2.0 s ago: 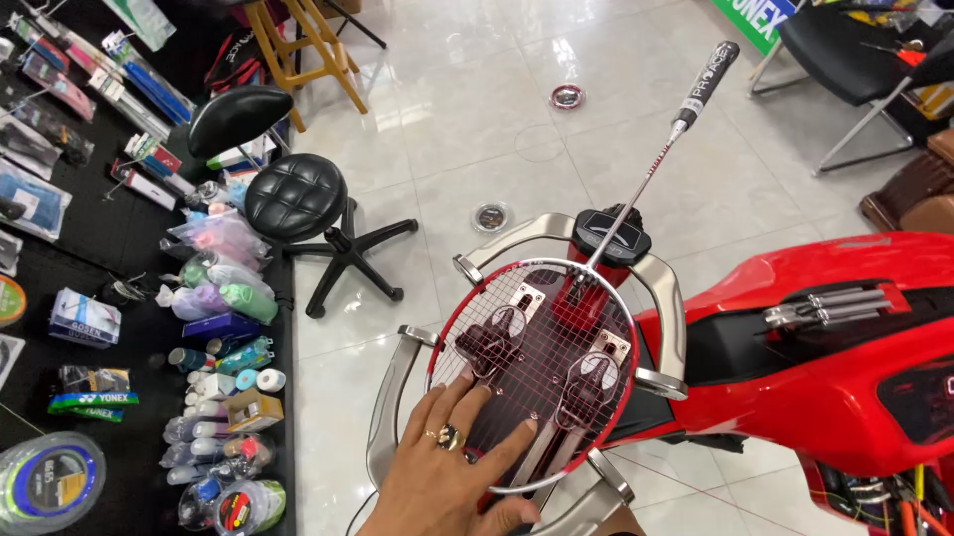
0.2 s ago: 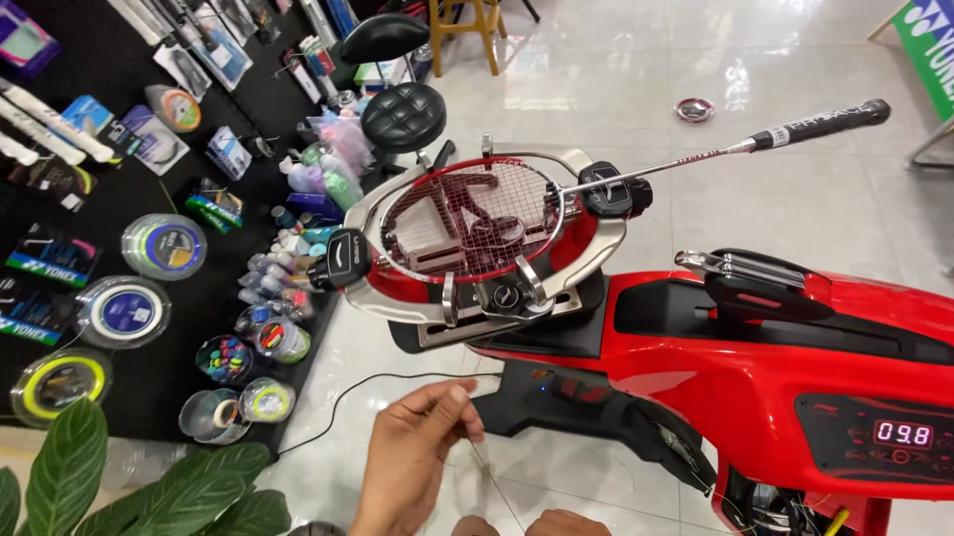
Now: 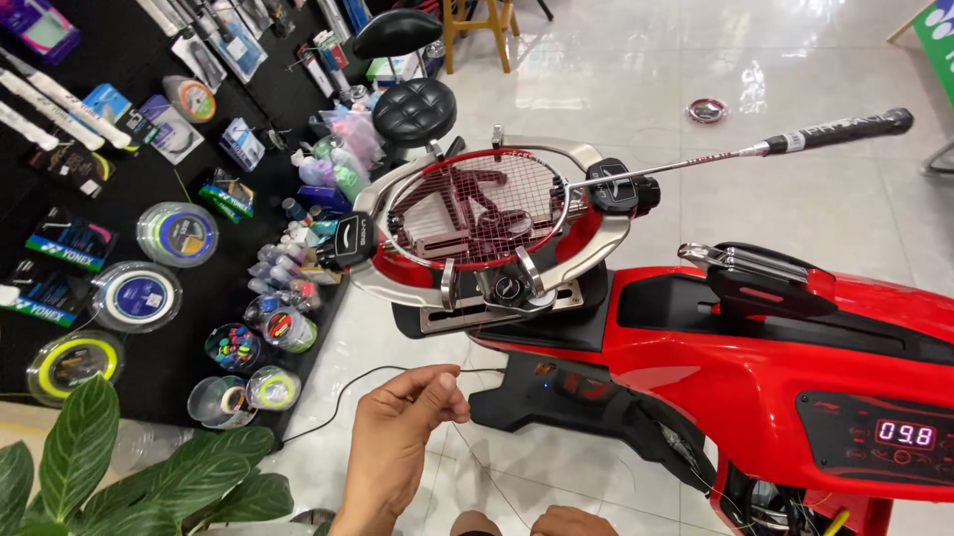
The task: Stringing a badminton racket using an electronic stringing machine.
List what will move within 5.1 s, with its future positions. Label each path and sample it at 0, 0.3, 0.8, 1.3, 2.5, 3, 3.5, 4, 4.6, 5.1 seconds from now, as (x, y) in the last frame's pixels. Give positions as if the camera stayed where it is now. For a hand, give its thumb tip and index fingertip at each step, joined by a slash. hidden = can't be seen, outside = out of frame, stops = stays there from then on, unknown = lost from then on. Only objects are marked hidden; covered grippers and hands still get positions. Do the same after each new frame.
red and white badminton racket: (484, 208) (484, 208) (484, 208) (481, 204) (477, 210) (481, 191) (477, 189) (472, 192) (474, 191) (486, 194)
silver racket mounting turntable: (486, 238) (486, 238) (486, 238) (483, 229) (476, 234) (473, 219) (460, 221) (460, 217) (460, 218) (473, 221)
thin racket string: (468, 441) (466, 444) (473, 396) (461, 296) (458, 282) (457, 296) (516, 287) (537, 254) (538, 243) (545, 250)
left hand: (446, 379)/(458, 370) (437, 385)/(448, 383) (470, 423)/(469, 424) (405, 285)/(409, 267) (426, 286)/(426, 280) (441, 302)/(443, 296) (456, 331)/(467, 309) (457, 351)/(477, 321) stops

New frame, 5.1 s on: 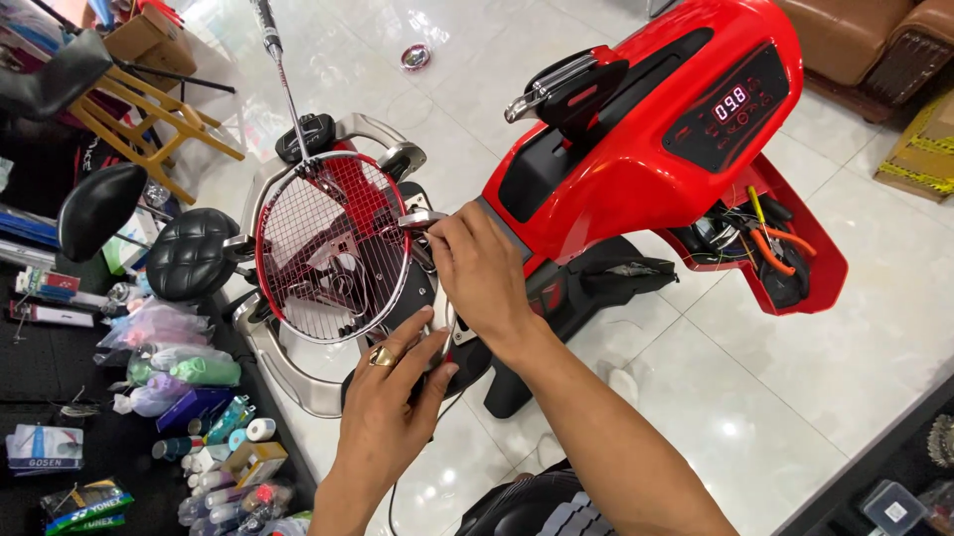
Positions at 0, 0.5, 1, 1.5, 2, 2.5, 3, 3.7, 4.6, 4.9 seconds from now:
thin racket string: (425, 232) (426, 232) (412, 235) (404, 245) (398, 247) (397, 249) (396, 252) (429, 265) (419, 285) (417, 286)
left hand: (449, 369)/(439, 335) (448, 371)/(439, 337) (446, 372)/(435, 339) (412, 350)/(402, 329) (385, 271)/(389, 241) (383, 274)/(386, 242) (374, 281)/(373, 243) (461, 331)/(471, 312) (402, 304)/(427, 262) (394, 303)/(424, 262)
right hand: (432, 236)/(439, 232) (433, 238)/(439, 236) (422, 241)/(425, 236) (411, 248)/(416, 242) (412, 253)/(415, 243) (410, 253)/(414, 243) (410, 253)/(417, 241) (412, 265)/(420, 256) (414, 279)/(422, 268) (414, 281)/(421, 271)

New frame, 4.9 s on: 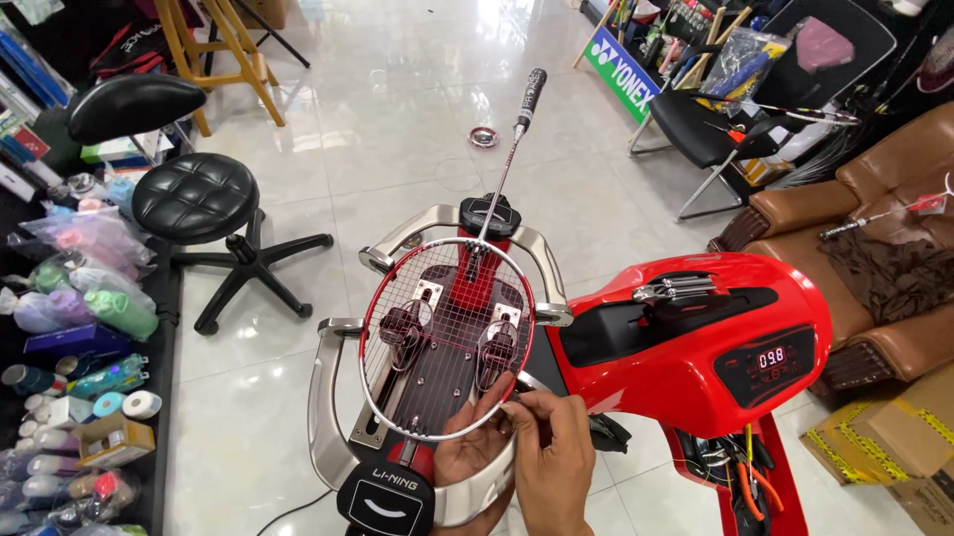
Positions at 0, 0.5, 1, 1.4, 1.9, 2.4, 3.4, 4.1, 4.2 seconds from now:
thin racket string: (502, 405) (515, 413) (505, 375) (504, 371) (498, 369) (497, 370) (483, 367) (476, 365) (475, 362)
left hand: (462, 403)/(508, 379) (459, 402)/(503, 376) (457, 402)/(504, 374) (461, 401)/(510, 376) (461, 408)/(506, 379) (453, 407)/(502, 372) (488, 415)/(496, 367) (495, 418)/(483, 368) (497, 419)/(485, 367)
right hand: (513, 406)/(524, 400) (522, 426)/(539, 414) (510, 416)/(504, 366) (521, 424)/(504, 373) (520, 426)/(502, 372) (550, 414)/(496, 371) (502, 425)/(488, 374) (513, 415)/(477, 369) (510, 415)/(475, 368)

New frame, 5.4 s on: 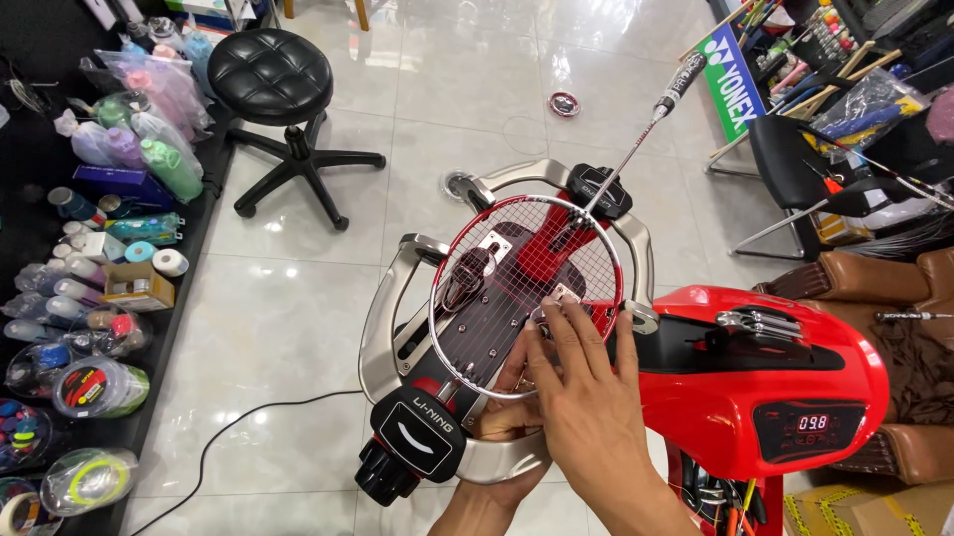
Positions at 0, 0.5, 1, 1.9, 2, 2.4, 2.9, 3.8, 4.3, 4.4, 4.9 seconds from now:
red and white badminton racket: (529, 289) (525, 289) (526, 283) (521, 273) (521, 270) (522, 269) (522, 270) (518, 280) (508, 276) stops
thin racket string: (531, 323) (520, 318) (514, 308) (497, 292) (497, 288) (497, 283) (493, 279) (484, 289) (464, 295) (469, 300) (456, 318)
left hand: (547, 405)/(528, 332) (543, 412)/(519, 329) (543, 399)/(515, 323) (546, 387)/(506, 297) (545, 381)/(504, 292) (545, 376)/(501, 291) (518, 352)/(508, 297) (502, 349)/(485, 296) (495, 344)/(468, 304) (507, 380)/(479, 337) (483, 355)/(475, 314)
right hand: (552, 387)/(534, 327) (552, 385)/(522, 323) (532, 377)/(517, 312) (529, 355)/(499, 295) (530, 351)/(498, 292) (539, 353)/(494, 282) (532, 351)/(485, 280) (537, 349)/(481, 289) (529, 379)/(494, 316) (539, 429)/(515, 370) (493, 368)/(466, 357)

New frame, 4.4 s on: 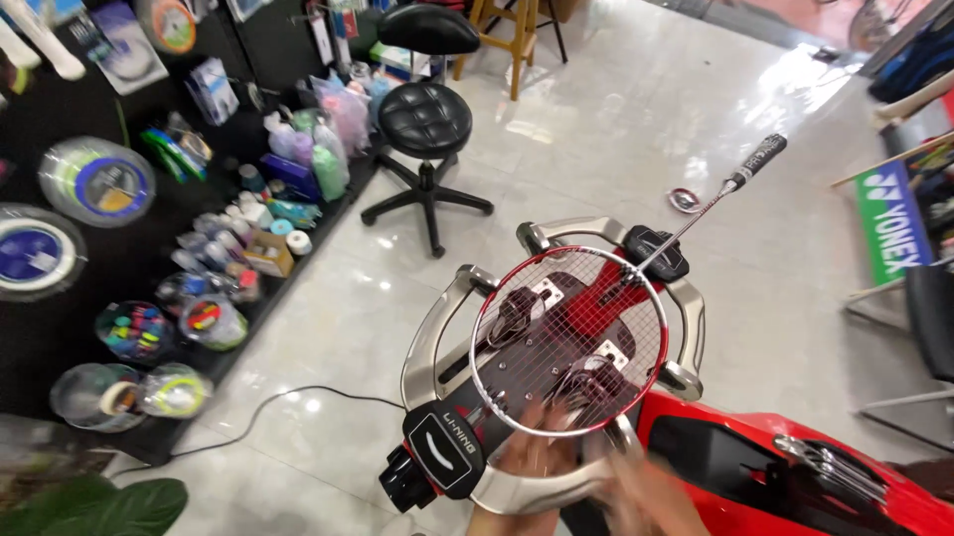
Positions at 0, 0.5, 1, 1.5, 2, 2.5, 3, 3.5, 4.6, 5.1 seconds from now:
red and white badminton racket: (571, 335) (571, 335) (580, 355) stops
thin racket string: (534, 357) (517, 370) (519, 347) (517, 347) (513, 349) (515, 348) (512, 345) (511, 338) (500, 343) (497, 337)
left hand: (547, 447)/(533, 396) (527, 405)/(531, 365) (532, 394)/(531, 345) (535, 387)/(522, 345) (542, 373)/(524, 342) (546, 383)/(523, 344) (551, 390)/(519, 341) (553, 386)/(517, 333) unknown
right hand: (560, 502)/(552, 430) (537, 432)/(516, 413) (551, 374)/(521, 348) (550, 378)/(517, 349) (546, 384)/(516, 364) (547, 388)/(517, 362) (542, 389)/(515, 359) (555, 378)/(512, 349) (545, 372)/(509, 350) (518, 366)/(500, 341)

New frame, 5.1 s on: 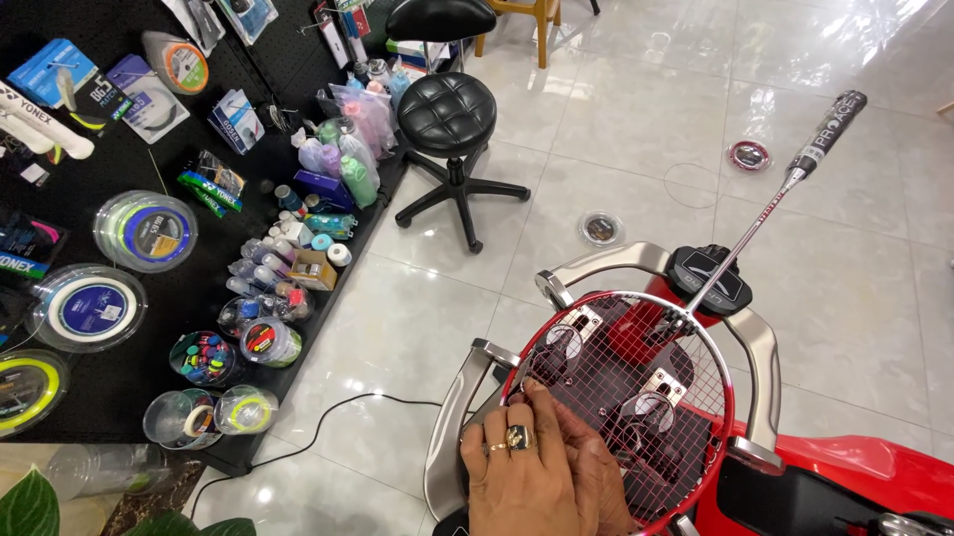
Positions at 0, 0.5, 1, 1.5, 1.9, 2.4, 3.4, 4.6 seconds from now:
silver racket mounting turntable: (604, 426) (604, 431) (608, 432) (609, 431) (612, 431) (610, 432) (604, 459) (616, 433)
thin racket string: (526, 381) (525, 382) (525, 386) (526, 386) (524, 378) (523, 379) (535, 395) (513, 364)
right hand: (552, 425)/(530, 389) (553, 427)/(527, 388) (590, 421)/(532, 395) (591, 421)/(527, 390) (592, 420)/(530, 390) (596, 413)/(530, 386) (547, 476)/(521, 398) (539, 386)/(539, 369)

